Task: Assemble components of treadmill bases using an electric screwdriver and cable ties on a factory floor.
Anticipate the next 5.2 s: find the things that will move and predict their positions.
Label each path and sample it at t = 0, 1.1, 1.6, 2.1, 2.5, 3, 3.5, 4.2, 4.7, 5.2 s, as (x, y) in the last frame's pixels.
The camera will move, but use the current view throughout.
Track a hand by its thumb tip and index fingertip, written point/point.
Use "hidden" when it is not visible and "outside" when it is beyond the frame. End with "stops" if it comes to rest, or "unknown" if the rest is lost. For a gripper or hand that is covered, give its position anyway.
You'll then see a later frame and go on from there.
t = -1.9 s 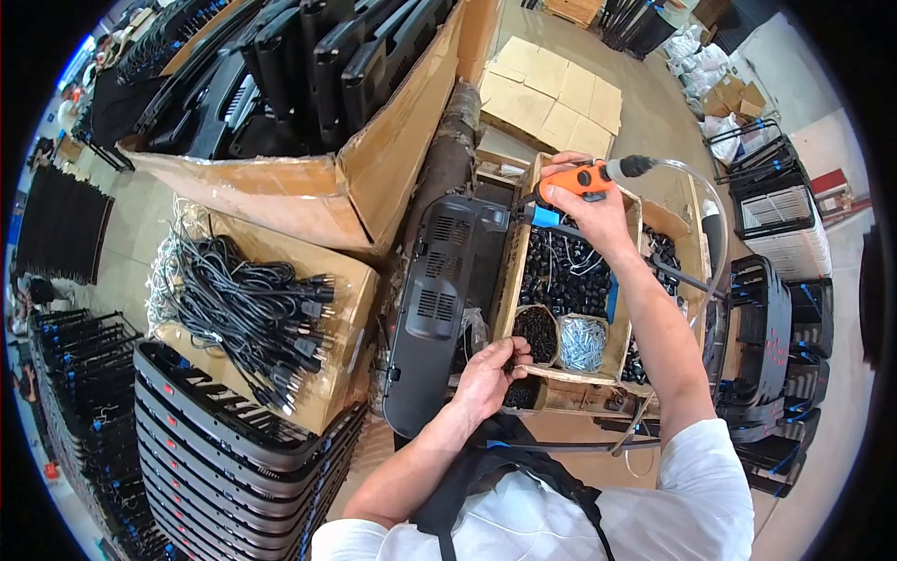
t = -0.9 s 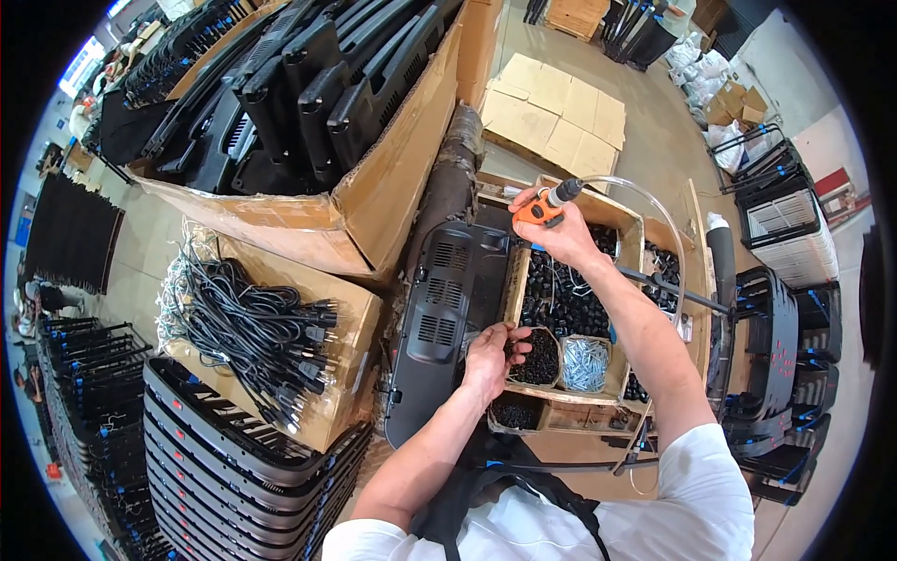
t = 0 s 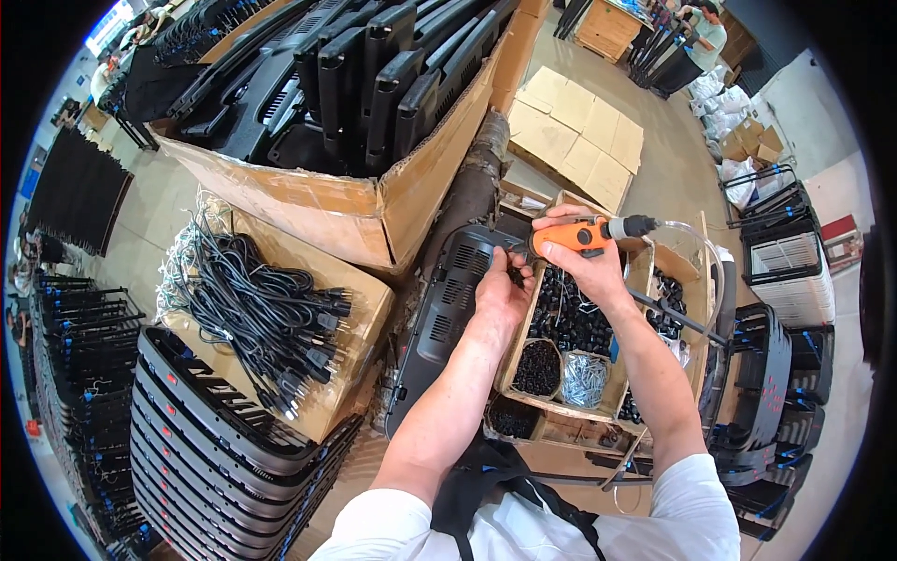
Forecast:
orange pneumatic screwdriver: (577, 236) (530, 199) (544, 234) (526, 247) (488, 219) (464, 222) (461, 217) (646, 432) outside (590, 477)
handful of small black screws: (516, 273) (515, 330) (486, 288) (483, 283) (503, 333) (504, 379) (490, 405) (504, 422) hidden hidden
left hand: (497, 248)/(514, 250) (509, 305)/(521, 306) (466, 264)/(480, 266) (462, 261)/(475, 260) (490, 309)/(504, 313) (492, 360)/(508, 362) (484, 382)/(499, 385) (510, 402)/(522, 404) (527, 463)/(517, 452) (532, 469)/(500, 461)
right hand: (546, 248)/(553, 215) (505, 220)/(505, 202) (519, 250)/(522, 212) (501, 262)/(504, 224) (468, 238)/(471, 202) (450, 245)/(450, 224) (447, 240)/(447, 211) (624, 413)/(645, 381) outside (588, 464)/(585, 461)

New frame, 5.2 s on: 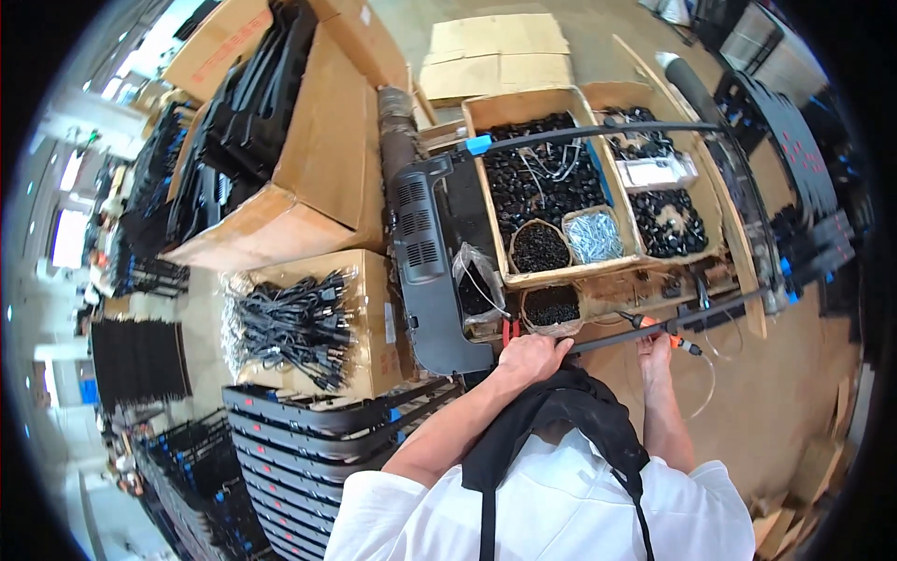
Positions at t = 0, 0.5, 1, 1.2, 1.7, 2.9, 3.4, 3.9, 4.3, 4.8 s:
orange pneumatic screwdriver: (662, 332) (611, 294) stops
black treadmill frame with vented console: (428, 269) (415, 280) (418, 284) (414, 293) (416, 270) (378, 250) (205, 479) outside outside (440, 518)
left hand: (571, 343)/(544, 353) (555, 341)/(534, 351) (555, 336)/(536, 341) (546, 345)/(533, 339) (493, 332)/(513, 343) (488, 350)/(491, 347) (385, 514)/(388, 499) outside outside (447, 560)/(445, 560)
right hand: (658, 322)/(654, 322) (606, 308)/(598, 316) (631, 312)/(628, 320) (602, 192)/(595, 192) (523, 117)/(527, 108) (549, 37)/(576, 50) unknown

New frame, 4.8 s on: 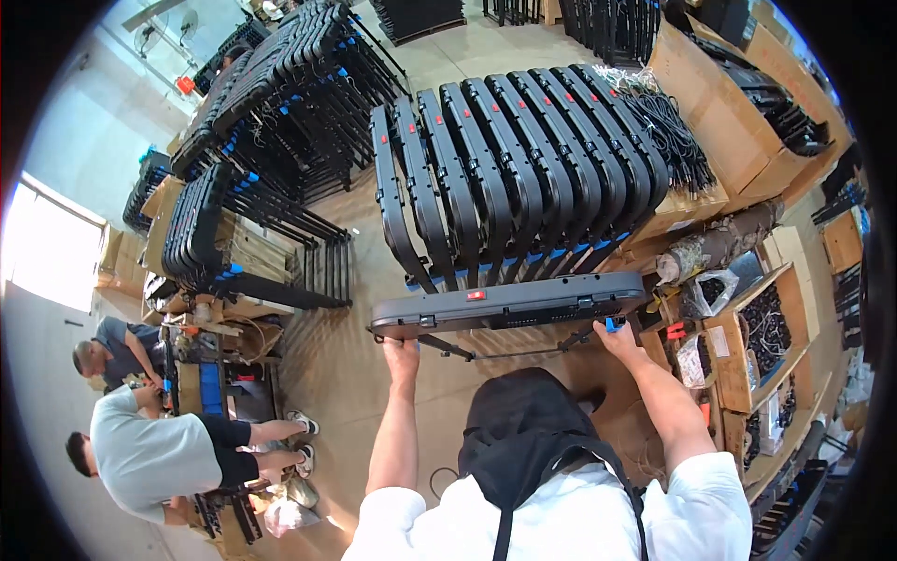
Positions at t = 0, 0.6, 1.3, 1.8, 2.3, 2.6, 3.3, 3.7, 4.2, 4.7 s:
black treadmill frame with vented console: (507, 306) (505, 255) (505, 252) (505, 240) stops
left hand: (408, 329)/(408, 326) (413, 303)/(411, 296) (411, 300)/(407, 295) (424, 335)/(413, 334) (509, 356)/(505, 356) (572, 340)/(563, 344) (713, 400)/(709, 393) (732, 490)/(727, 489) outside outside/(693, 554)
right hand: (595, 325)/(600, 320) (582, 283)/(589, 283) (584, 280)/(592, 277) (594, 327)/(601, 319) (608, 471)/(605, 475) (671, 495)/(668, 495) outside outside (581, 538)/(582, 521) (612, 524)/(617, 511)

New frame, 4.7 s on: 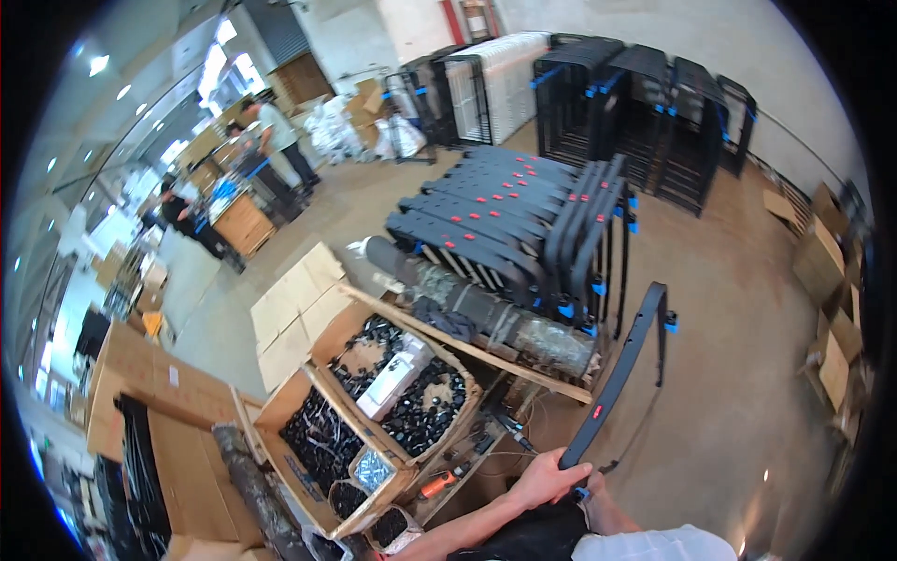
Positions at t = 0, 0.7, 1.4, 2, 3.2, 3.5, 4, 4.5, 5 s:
black treadmill frame with blue clips and narrow top bar: (614, 386) (268, 524) (255, 550) (266, 534) stops
black pneumatic gun with teal fitting: (507, 422) (507, 422) (509, 424) (510, 425) (567, 348) (555, 325) (553, 326) (550, 333) (549, 336)
left hand: (585, 465)/(570, 475) (314, 535)/(324, 537) outside outside (548, 316)/(563, 320) (549, 299)/(555, 302) (547, 299)/(554, 303) (543, 311)/(550, 312) (541, 313)/(548, 315)
right hand: (590, 459)/(576, 460) (602, 333)/(601, 340) (487, 417)/(487, 419) (503, 438)/(508, 432) (565, 368)/(573, 365) (557, 342)/(572, 352) (556, 340)/(571, 349) (550, 347)/(564, 338) (547, 355)/(561, 363)

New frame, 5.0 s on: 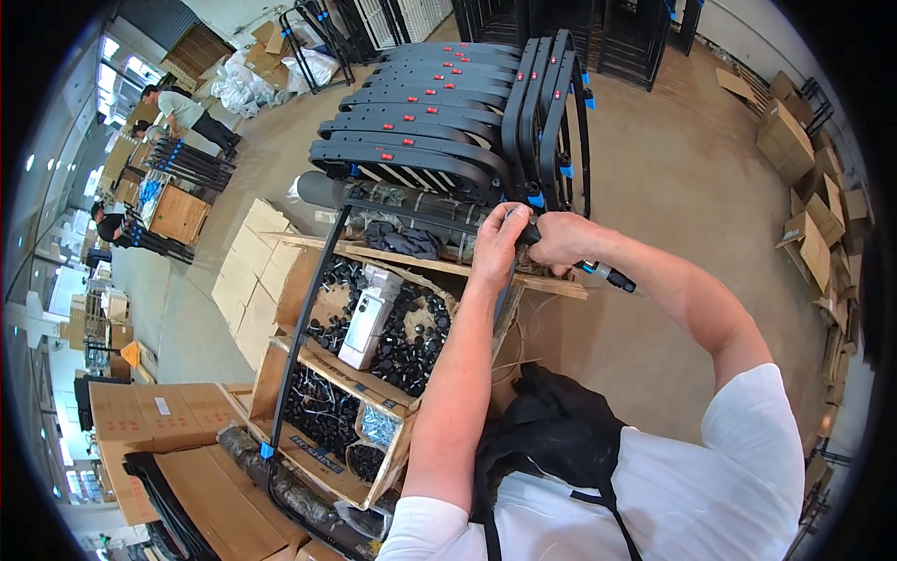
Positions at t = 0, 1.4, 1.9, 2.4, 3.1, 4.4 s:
black pneumatic gun with teal fitting: (533, 234) (319, 181) (317, 176) (319, 177) (326, 185) (264, 329)
left hand: (521, 210)/(528, 210) (299, 161)/(313, 163) (302, 161)/(314, 162) (304, 163)/(317, 163) (309, 170)/(320, 169) (243, 320)/(253, 316)
right hand: (538, 257)/(554, 263) (322, 200)/(344, 196) (327, 185)/(340, 187) (327, 186)/(341, 187) (336, 197)/(347, 197) (274, 342)/(285, 332)

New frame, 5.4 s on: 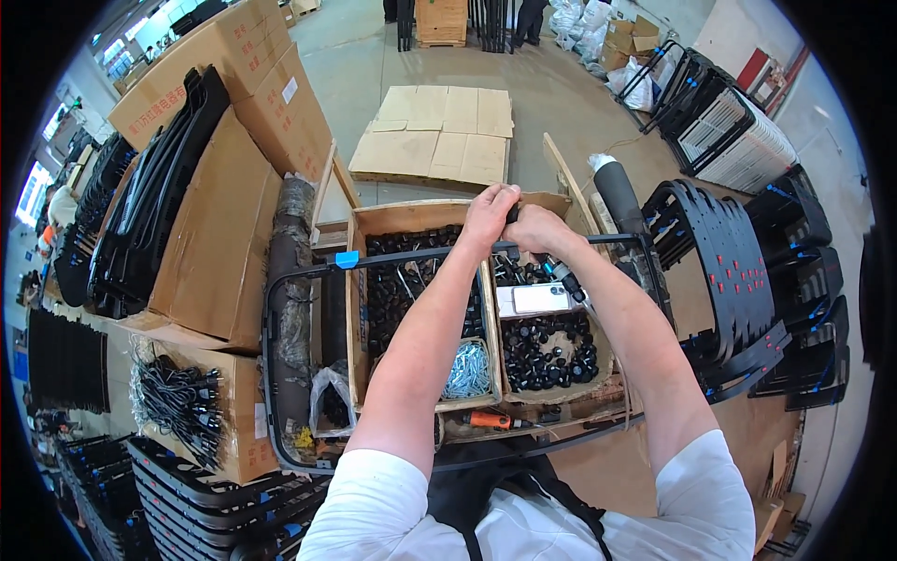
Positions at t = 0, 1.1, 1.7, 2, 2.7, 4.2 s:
black pneumatic gun with teal fitting: (514, 217) (534, 227) (569, 474) (557, 474) (547, 474) (477, 460)
left hand: (513, 189)/(520, 197) (538, 195)/(542, 204) (587, 456)/(589, 454) (575, 455)/(577, 454) (557, 458)/(558, 456) (450, 436)/(461, 429)
right hand: (507, 237)/(522, 246) (532, 249)/(541, 250) (558, 490)/(573, 487) (551, 490)/(569, 484) (545, 491)/(558, 481) (482, 483)/(490, 439)

